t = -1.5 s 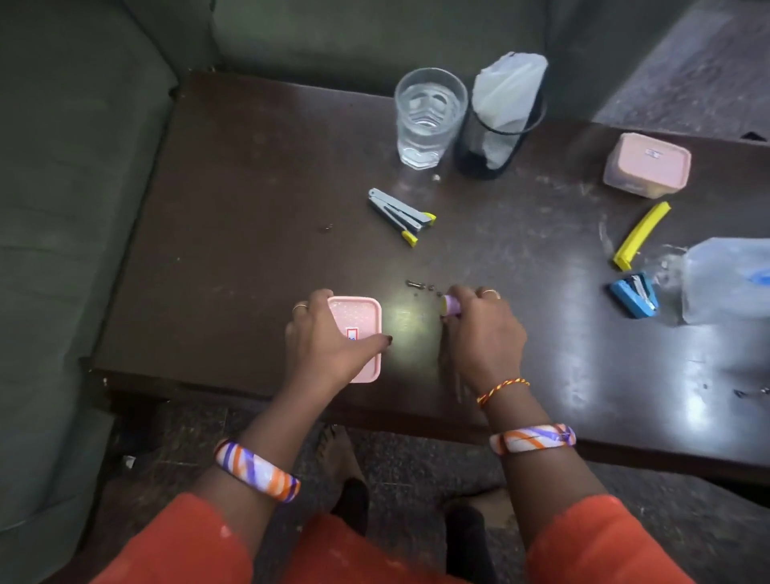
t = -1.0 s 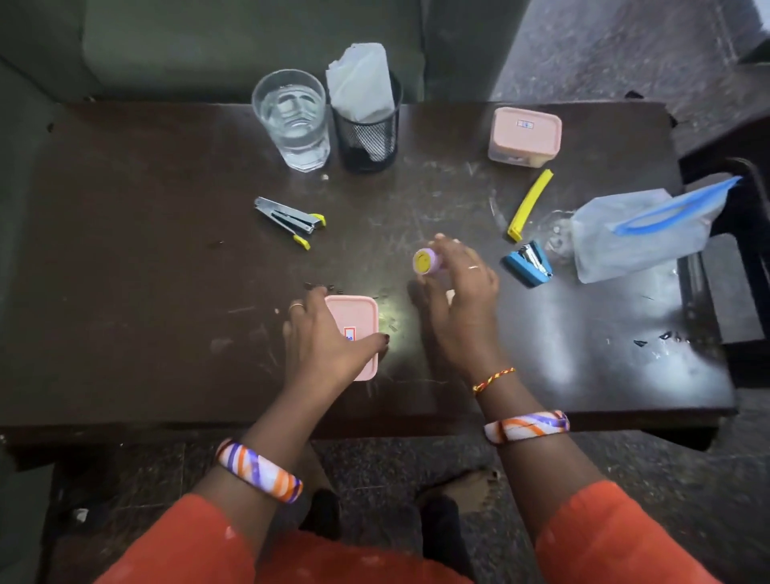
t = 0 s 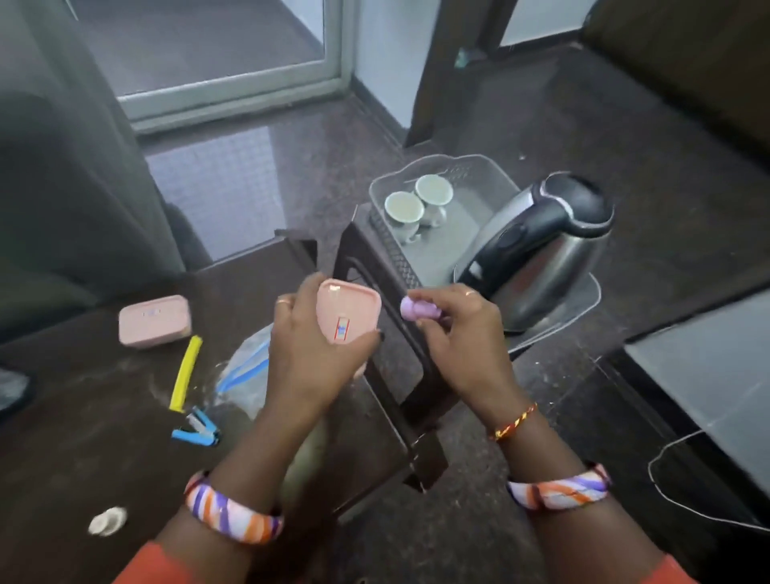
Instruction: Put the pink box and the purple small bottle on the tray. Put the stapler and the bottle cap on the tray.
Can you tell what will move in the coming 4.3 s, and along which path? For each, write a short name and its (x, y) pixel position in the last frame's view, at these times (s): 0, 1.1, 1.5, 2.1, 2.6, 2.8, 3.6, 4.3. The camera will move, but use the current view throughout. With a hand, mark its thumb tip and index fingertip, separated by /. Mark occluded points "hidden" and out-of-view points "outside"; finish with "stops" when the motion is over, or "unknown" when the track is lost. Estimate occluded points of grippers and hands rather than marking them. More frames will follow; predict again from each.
pink lidded box: (345, 323) (482, 176) (473, 202) stops
small purple bottle: (420, 309) (505, 184) (496, 205) stops
grey stapler with yellow tips: outside outside outside outside outside outside outside (199, 338)
small white bottle cap: (108, 521) (108, 521) (108, 521) (108, 521) (108, 521) (108, 521) (177, 420) (244, 322)
left hand: (380, 332)/(331, 276) (511, 166)/(476, 146) (461, 181)/(458, 179) (490, 161)/(479, 150) (357, 191)/(352, 178) (176, 305)/(178, 290) outside (215, 362)/(213, 350)
right hand: (427, 314)/(409, 296) (504, 182)/(506, 178) (507, 215)/(511, 206) (515, 139)/(504, 143) (387, 141)/(373, 143) (233, 271)/(230, 272) (98, 536)/(85, 541) (236, 330)/(230, 321)

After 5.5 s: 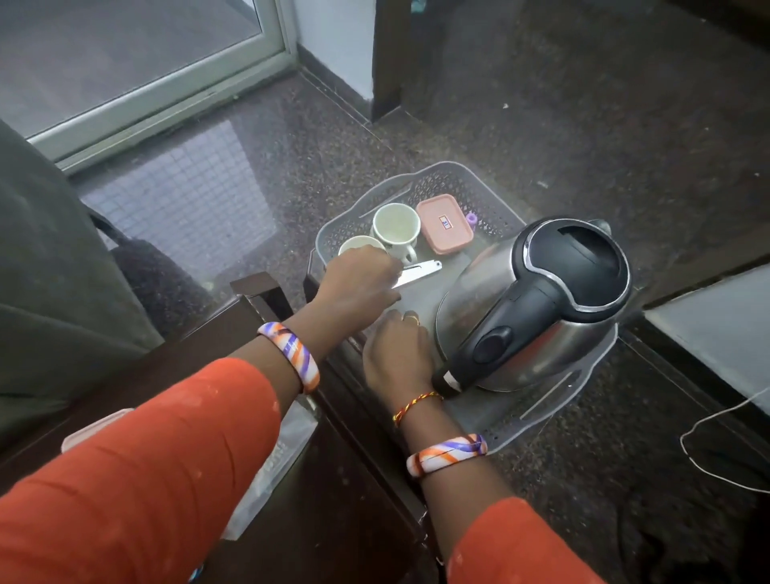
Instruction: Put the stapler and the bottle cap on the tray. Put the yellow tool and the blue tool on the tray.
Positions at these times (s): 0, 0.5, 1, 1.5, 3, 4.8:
grey stapler with yellow tips: (411, 275) (452, 278) (438, 283) stops
long yellow clip tool: (158, 482) (158, 482) (158, 482) (158, 482) (342, 246) (455, 256)
small blue stapler tool: (165, 568) (165, 568) (165, 568) (165, 568) (359, 299) (381, 300)
left hand: (396, 286)/(388, 275) (440, 282)/(431, 270) (358, 279)/(366, 269) (48, 572)/(48, 554) (306, 280)/(323, 260) (421, 246)/(423, 247)

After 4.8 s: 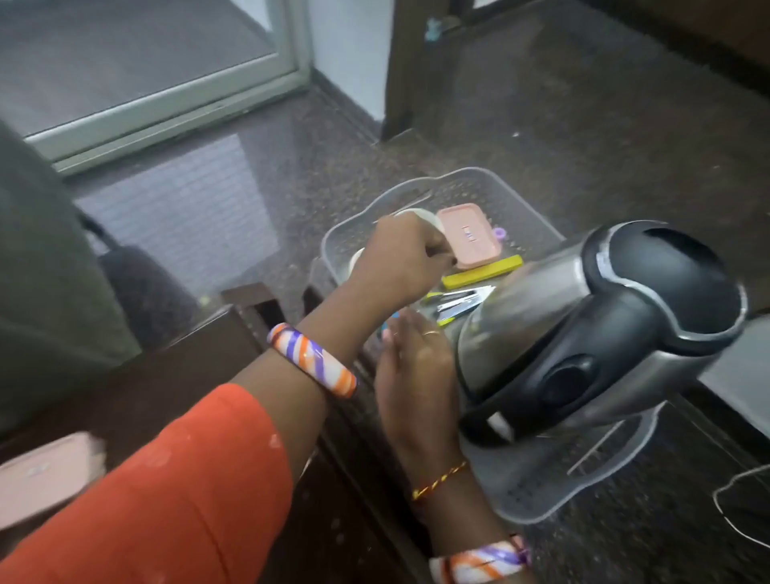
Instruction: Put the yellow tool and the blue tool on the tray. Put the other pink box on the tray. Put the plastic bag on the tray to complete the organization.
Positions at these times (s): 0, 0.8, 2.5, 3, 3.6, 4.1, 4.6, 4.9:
pink lidded box: (46, 476) (46, 476) (460, 213) (469, 213) (479, 213) stops
clear plastic bag with blue zip: (264, 481) (264, 481) (264, 481) (264, 481) (264, 481) (227, 503) (260, 389) (462, 246)
left hand: (445, 257)/(445, 259) outside (416, 204)/(426, 196) unknown
right hand: (395, 330)/(389, 321) (49, 522)/(59, 469) unknown

